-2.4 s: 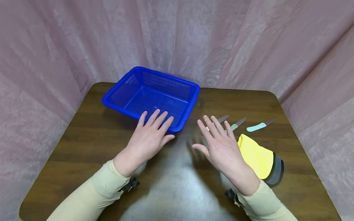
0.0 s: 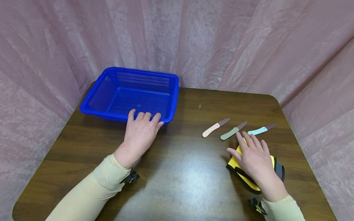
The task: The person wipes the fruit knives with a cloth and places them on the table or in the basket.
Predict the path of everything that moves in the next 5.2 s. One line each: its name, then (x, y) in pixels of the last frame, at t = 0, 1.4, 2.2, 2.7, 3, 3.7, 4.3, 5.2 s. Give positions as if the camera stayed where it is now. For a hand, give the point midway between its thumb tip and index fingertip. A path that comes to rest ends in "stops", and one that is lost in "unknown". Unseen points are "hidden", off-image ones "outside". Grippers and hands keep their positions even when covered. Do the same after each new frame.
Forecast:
yellow and grey cloth: (254, 167) (249, 167) (248, 169) (246, 165) (246, 164) (245, 163) (244, 164) (245, 168)
left hand: (160, 119) (160, 117) (164, 115) (175, 117) (184, 118) (201, 124) (206, 126) (212, 129)
right hand: (230, 141) (230, 148) (234, 151) (235, 145) (235, 144) (234, 141) (235, 144) (232, 148)

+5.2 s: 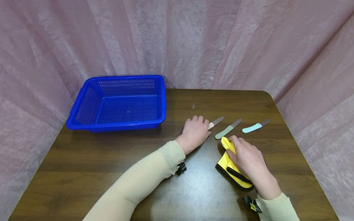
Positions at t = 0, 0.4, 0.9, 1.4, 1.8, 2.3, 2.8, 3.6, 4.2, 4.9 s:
yellow and grey cloth: (236, 167) (237, 170) (237, 169) (237, 167) (234, 166) (231, 160) (225, 152) (212, 143) (199, 137) (191, 136)
cream-handled fruit knife: (211, 125) (212, 125) (213, 124) (212, 124) (211, 125) (199, 119) (185, 120) (171, 122) (167, 120) (166, 120)
left hand: (206, 129) (207, 129) (208, 128) (204, 127) (203, 127) (191, 121) (178, 123) (164, 124) (161, 123) (161, 123)
right hand: (226, 147) (225, 148) (226, 148) (228, 148) (226, 146) (222, 141) (217, 133) (205, 123) (188, 117) (177, 120)

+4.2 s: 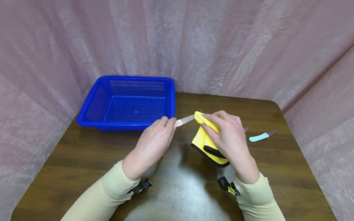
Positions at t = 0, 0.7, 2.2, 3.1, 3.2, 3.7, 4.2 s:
yellow and grey cloth: (210, 142) (202, 140) (206, 140) (210, 138) (211, 138) (212, 138) (215, 137)
right hand: (200, 121) (188, 123) (191, 122) (197, 119) (198, 119) (200, 118) (203, 117)

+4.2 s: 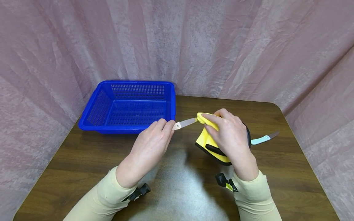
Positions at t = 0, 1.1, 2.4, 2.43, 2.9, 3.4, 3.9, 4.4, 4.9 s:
yellow and grey cloth: (215, 140) (211, 143) (206, 147) (206, 147) (208, 146) (212, 144) (214, 144) (217, 143) (216, 142)
right hand: (203, 120) (197, 123) (190, 130) (190, 130) (193, 128) (198, 126) (201, 125) (204, 124) (205, 122)

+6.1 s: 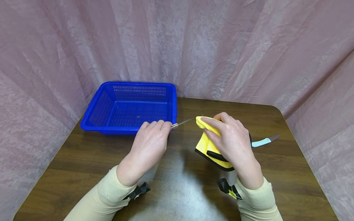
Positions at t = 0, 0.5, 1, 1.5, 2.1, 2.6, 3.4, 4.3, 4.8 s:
yellow and grey cloth: (214, 144) (214, 145) (213, 145) (207, 148) (204, 151) (204, 151) (207, 148) (213, 145) (214, 145)
left hand: (165, 129) (165, 129) (170, 132) stops
right hand: (202, 125) (202, 125) (201, 126) (193, 130) (187, 134) (188, 133) (193, 131) (199, 127) (202, 126)

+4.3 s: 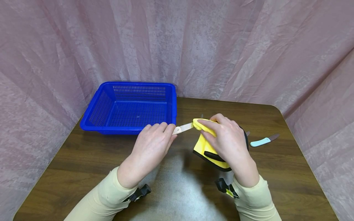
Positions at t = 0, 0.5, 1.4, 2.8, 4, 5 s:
yellow and grey cloth: (212, 145) (214, 144) (216, 143) (205, 150) (210, 147) (214, 144)
right hand: (199, 126) (201, 125) (204, 123) (188, 134) (196, 129) (201, 126)

